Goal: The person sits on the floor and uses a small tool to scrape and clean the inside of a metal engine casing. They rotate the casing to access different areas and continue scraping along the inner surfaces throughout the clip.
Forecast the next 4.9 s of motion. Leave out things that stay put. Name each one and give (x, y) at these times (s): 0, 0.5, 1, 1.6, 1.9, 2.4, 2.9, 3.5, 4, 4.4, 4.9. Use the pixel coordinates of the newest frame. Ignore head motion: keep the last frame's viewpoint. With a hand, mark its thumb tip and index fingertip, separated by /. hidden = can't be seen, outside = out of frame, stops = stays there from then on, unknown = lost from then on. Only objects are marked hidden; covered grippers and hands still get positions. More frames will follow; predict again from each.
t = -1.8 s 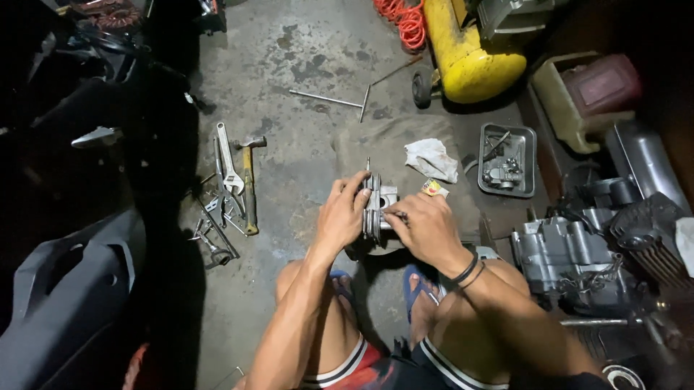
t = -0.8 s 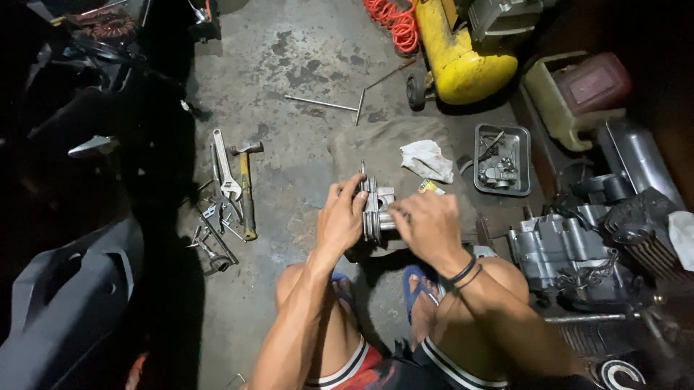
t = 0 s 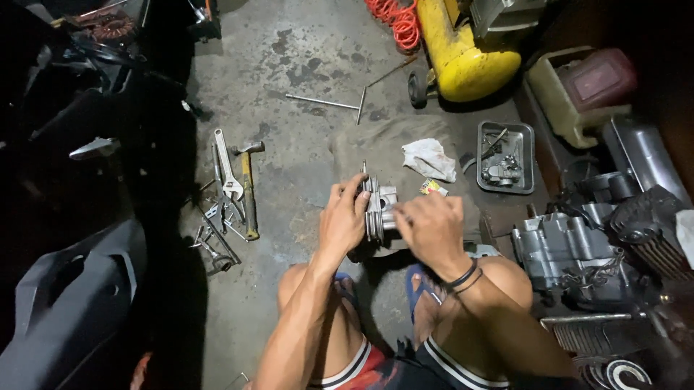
small thin scraping brush: hidden hidden hidden (403, 217) (406, 199) (402, 205) (398, 211) (395, 197) (394, 203) (396, 205) (390, 203)
right hand: (396, 213)/(402, 213) (387, 221)/(394, 222) (394, 211)/(402, 214) (393, 218)/(393, 213) (404, 202)/(408, 197) (399, 213)/(404, 209) (399, 217)/(403, 213) (400, 200)/(402, 196) (401, 202)/(405, 198) (400, 203)/(402, 200) (387, 200)/(397, 198)

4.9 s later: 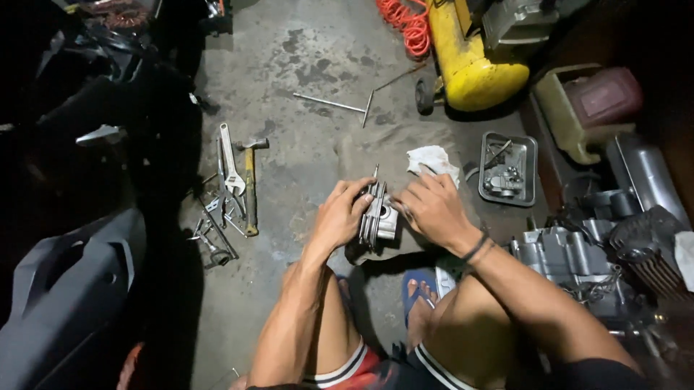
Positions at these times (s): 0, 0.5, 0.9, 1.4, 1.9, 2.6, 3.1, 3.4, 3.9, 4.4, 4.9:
silver metal engine casing: (375, 217) (374, 217) (376, 215) (374, 215) (368, 203) (377, 177) (418, 194) (421, 203) (420, 196) (414, 197) (394, 189)
small thin scraping brush: (395, 204) (392, 198) (408, 187) (414, 196) (449, 164) (466, 160) (505, 165) (506, 167) (499, 162) (491, 156) (508, 160)
left hand: (368, 197)/(373, 181) (368, 197)/(373, 181) (368, 195)/(372, 179) (367, 196)/(372, 180) (346, 184)/(350, 166) (333, 179)/(337, 165) (358, 181)/(398, 174) (367, 184)/(400, 183) (378, 178)/(406, 191) (385, 187)/(381, 196) (389, 187)/(356, 180)
right hand: (392, 201)/(402, 199) (393, 194)/(398, 194) (407, 193)/(412, 190) (419, 199)/(422, 196) (434, 171)/(435, 164) (448, 155)/(445, 147) (503, 155)/(494, 153) (500, 155)/(495, 151) (490, 147)/(487, 157) (478, 149)/(484, 150) (508, 158)/(513, 152)

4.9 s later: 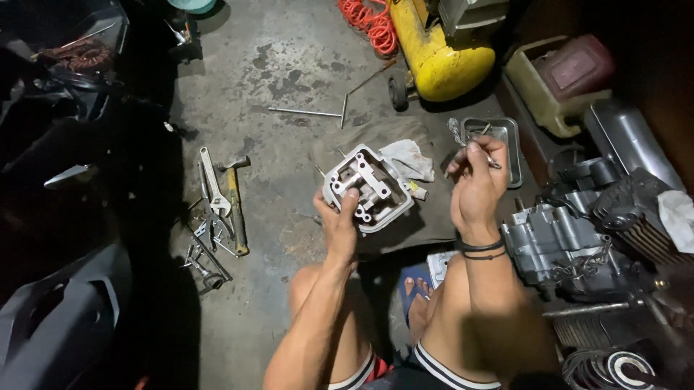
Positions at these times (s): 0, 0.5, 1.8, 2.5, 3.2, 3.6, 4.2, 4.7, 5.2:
silver metal engine casing: (367, 190) (361, 189) (349, 189) (357, 190) stops
small thin scraping brush: (474, 146) (461, 152) (454, 151) (440, 169) (424, 171) (427, 174) (426, 183) (421, 180) (417, 183)
left hand: (359, 188)/(330, 185) (347, 195)/(320, 182) (309, 196)/(330, 183) (317, 201)/(333, 187) stops
right hand: (473, 145)/(478, 137) (462, 152)/(454, 145) (458, 164)/(455, 146) (447, 175)/(442, 163) (438, 179)/(441, 173) (439, 179)/(446, 171) (422, 185)/(432, 179) (422, 185)/(431, 177) (413, 188)/(418, 180)

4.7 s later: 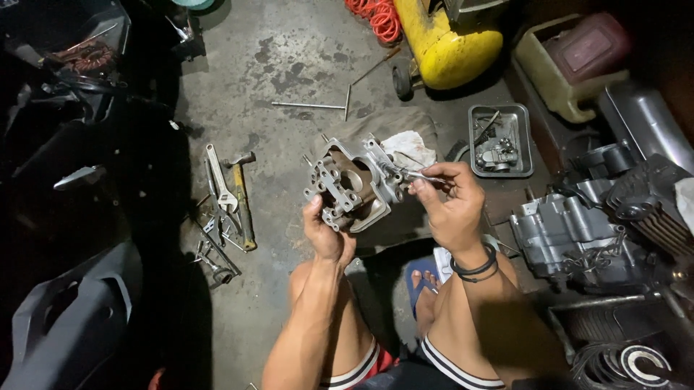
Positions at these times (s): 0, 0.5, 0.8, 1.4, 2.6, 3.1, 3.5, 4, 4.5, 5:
silver metal engine casing: (355, 185) (353, 184) (352, 185) (348, 184) (348, 186) (354, 187) (352, 184) (342, 183) (331, 182) (348, 180)
small thin scraping brush: (416, 174) (412, 178) (408, 181) (412, 169) (427, 166) (421, 166) (420, 185) (391, 197) (375, 200) (394, 179)
left hand: (316, 198)/(332, 184) (314, 199)/(330, 182) (314, 197)/(328, 181) (311, 196)/(328, 179) (312, 192)/(325, 182) (309, 182)/(341, 179) (332, 194)/(313, 176) (321, 207)/(301, 179) (309, 205)/(289, 191) (342, 191)/(312, 193)
right hand: (418, 180)/(427, 171) (409, 183)/(413, 175) (406, 185)/(409, 179) (415, 175)/(418, 169) (431, 169)/(434, 161) (436, 170)/(431, 161) (430, 184)/(431, 181) (394, 195)/(395, 191) (373, 205)/(376, 200) (387, 182)/(393, 177)

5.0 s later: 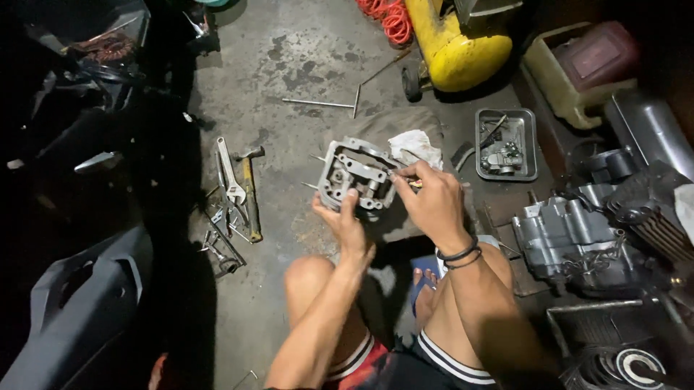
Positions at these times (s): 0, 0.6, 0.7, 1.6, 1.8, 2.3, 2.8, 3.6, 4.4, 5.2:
silver metal engine casing: (359, 178) (368, 184) (369, 195) (358, 208) (366, 207) (370, 203) stops
small thin scraping brush: (403, 178) (409, 168) (396, 178) (391, 201) (396, 224) (392, 214) (392, 218) (390, 210) (392, 217) (391, 206)
left hand: (352, 189)/(322, 190) (375, 210)/(345, 191) (374, 218)/(341, 198) (363, 253)/(320, 231) (374, 245)/(347, 183) (372, 240)/(355, 175) stops
right hand: (396, 180)/(403, 176) (399, 166)/(404, 162) (396, 181)/(399, 175) (387, 205)/(396, 203) (409, 236)/(421, 237) (393, 220)/(397, 221) (397, 229)/(400, 226) (388, 213)/(392, 213) (399, 227)/(403, 226) (396, 215)/(398, 211)

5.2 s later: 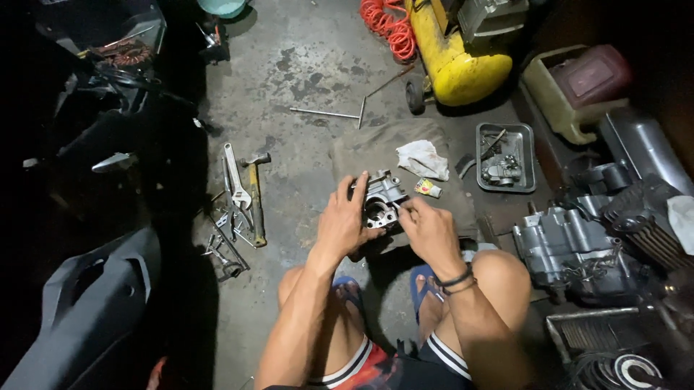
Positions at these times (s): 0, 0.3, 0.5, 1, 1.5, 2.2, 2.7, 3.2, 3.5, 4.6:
silver metal engine casing: (380, 203) (379, 200) (378, 199) (372, 191) (363, 192) stops
small thin scraping brush: (398, 207) (402, 210) (403, 216) (395, 205) (385, 189) (370, 193) (366, 197) (366, 191) hidden hidden
left hand: (381, 236)/(363, 173) (378, 233)/(351, 171) (377, 233)/(351, 170) (378, 216)/(344, 162) (366, 212)/(331, 167) (369, 217)/(334, 168) (370, 216)/(336, 167) (370, 212)/(334, 164) (369, 210)/(335, 163) (369, 206)/(333, 165)
right hand: (403, 215)/(404, 212) (407, 217)/(409, 215) (413, 224)/(416, 223) (401, 211)/(403, 208) (393, 196)/(395, 192) (377, 194)/(381, 199) (372, 203)/(377, 205) (375, 194)/(372, 189) (369, 187)/(371, 187) (366, 180)/(374, 183)

